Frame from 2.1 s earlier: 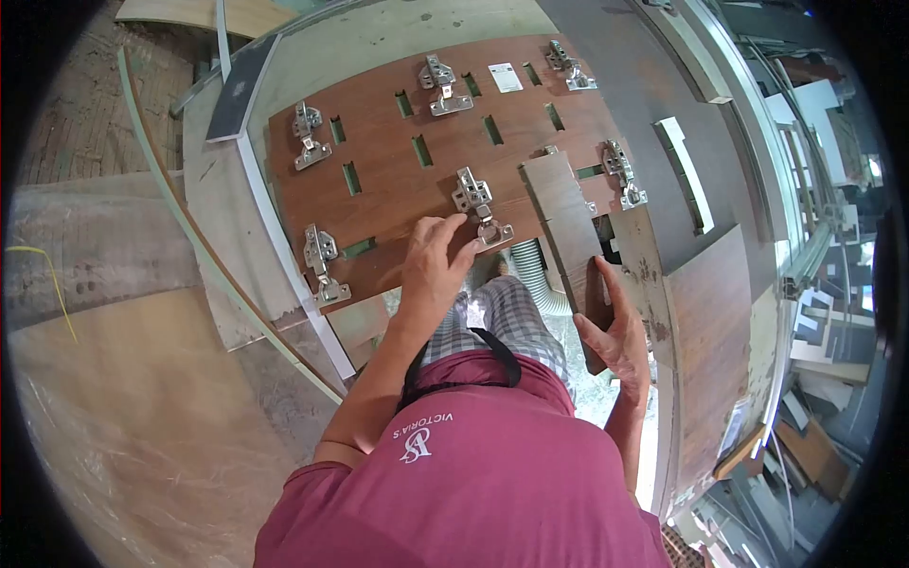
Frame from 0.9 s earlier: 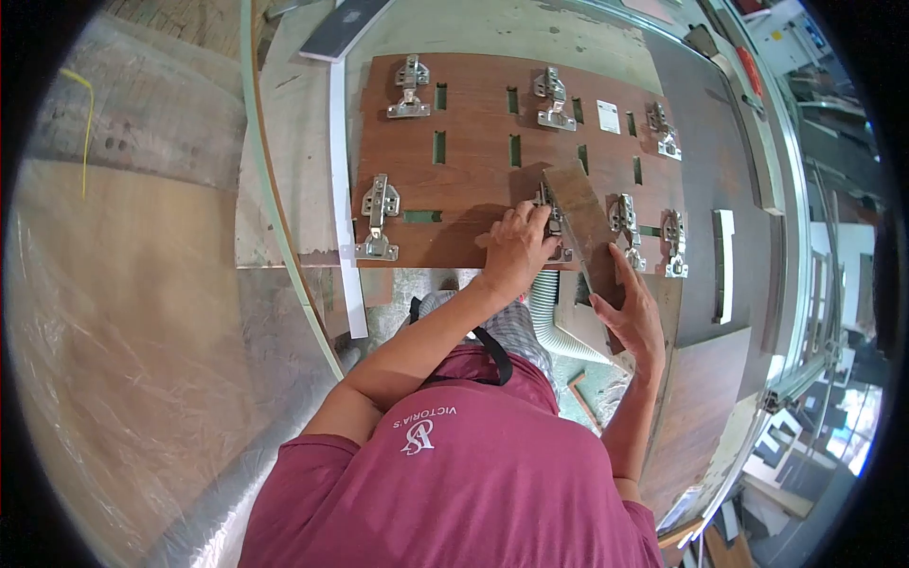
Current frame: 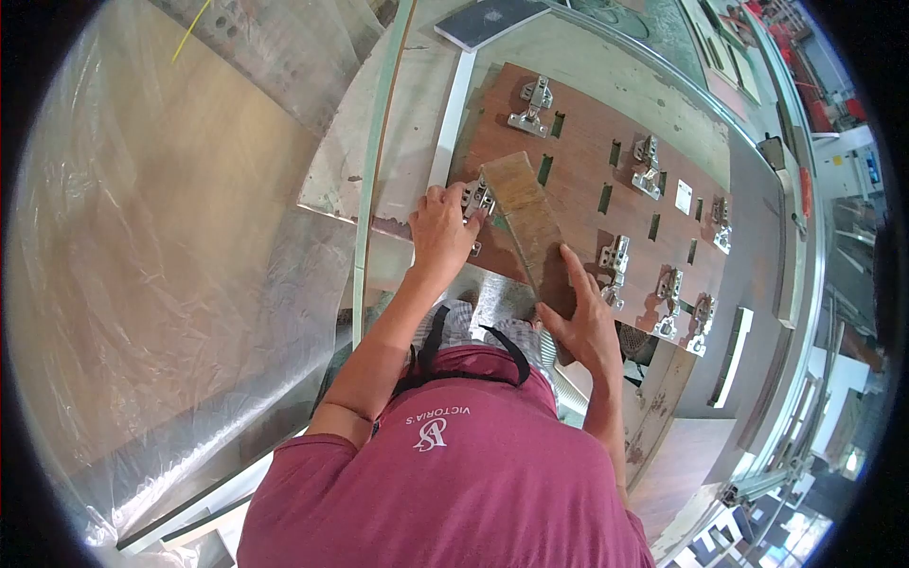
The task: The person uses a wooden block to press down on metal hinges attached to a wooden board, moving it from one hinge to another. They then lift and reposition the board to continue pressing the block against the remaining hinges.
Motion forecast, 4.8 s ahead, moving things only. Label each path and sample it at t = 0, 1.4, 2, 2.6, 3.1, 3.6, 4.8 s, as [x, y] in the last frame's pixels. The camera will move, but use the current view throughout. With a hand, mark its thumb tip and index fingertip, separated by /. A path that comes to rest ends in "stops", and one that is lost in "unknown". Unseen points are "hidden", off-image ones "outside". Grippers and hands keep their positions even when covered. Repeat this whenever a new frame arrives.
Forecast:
right hand: [542, 310]/[570, 245] [527, 303]/[553, 238] [526, 302]/[553, 241] [524, 306]/[551, 245] stops

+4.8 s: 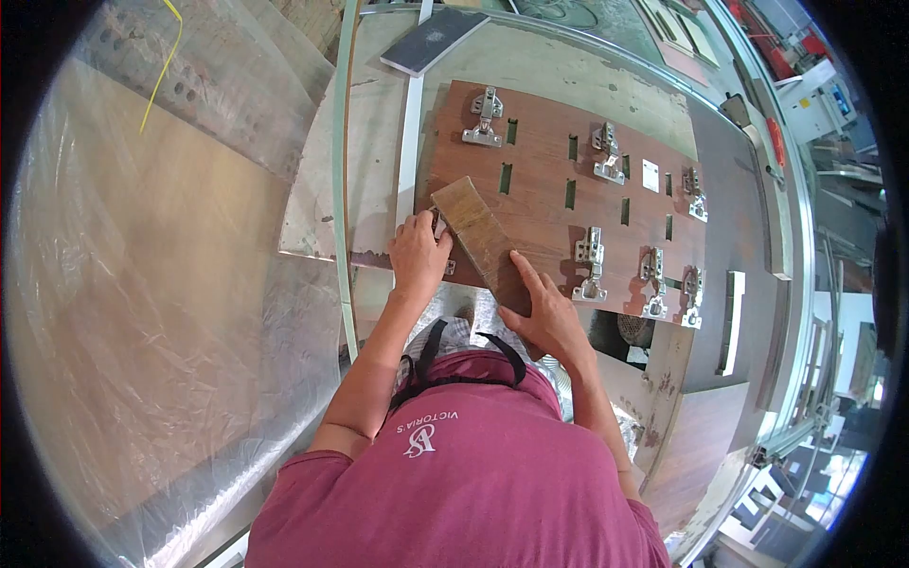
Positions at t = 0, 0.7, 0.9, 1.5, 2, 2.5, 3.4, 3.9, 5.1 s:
brown rectangular wooden block: [489, 250] [579, 281] [616, 309] [647, 375] [650, 292] [556, 133] [554, 125] [656, 164] [647, 170]
left hand: [445, 233]/[431, 221] [542, 246]/[521, 215] [615, 283]/[604, 271] [648, 348]/[642, 342] [582, 201]/[563, 184] [497, 117]/[476, 104] [492, 117]/[478, 107] [621, 161]/[598, 139] [618, 165]/[599, 145]
right hand: [503, 315]/[519, 253] [560, 354]/[606, 293] [595, 380]/[643, 327] [619, 445]/[664, 409] [632, 377]/[674, 332] [569, 193]/[580, 150] [567, 183]/[576, 145] [657, 221]/[672, 192] [650, 224]/[665, 194]

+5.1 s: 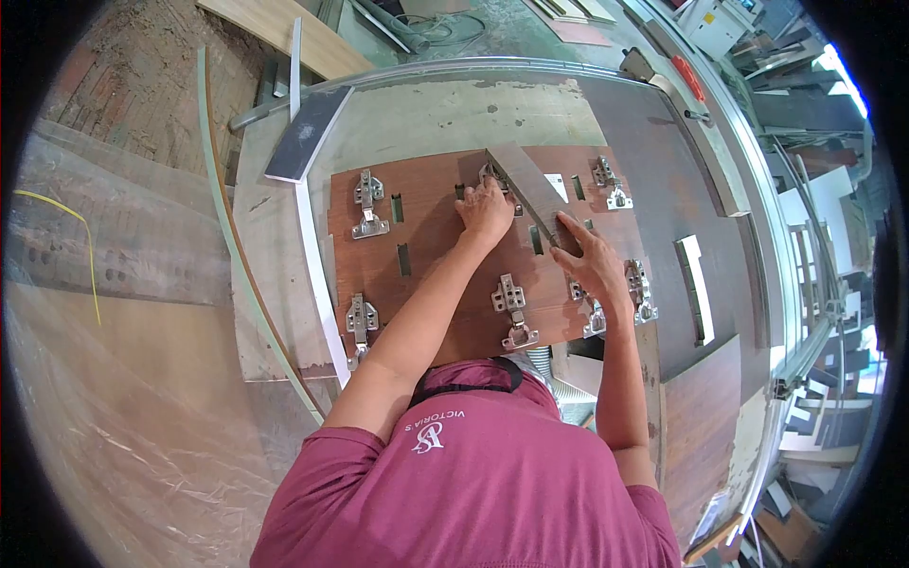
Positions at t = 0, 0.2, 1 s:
brown rectangular wooden block: [537, 197] [534, 195] [629, 195]
left hand: [513, 197]/[489, 183] [513, 198]/[489, 183] [545, 191]/[516, 157]
right hand: [556, 253]/[565, 212] [553, 253]/[563, 214] [631, 255]/[648, 221]

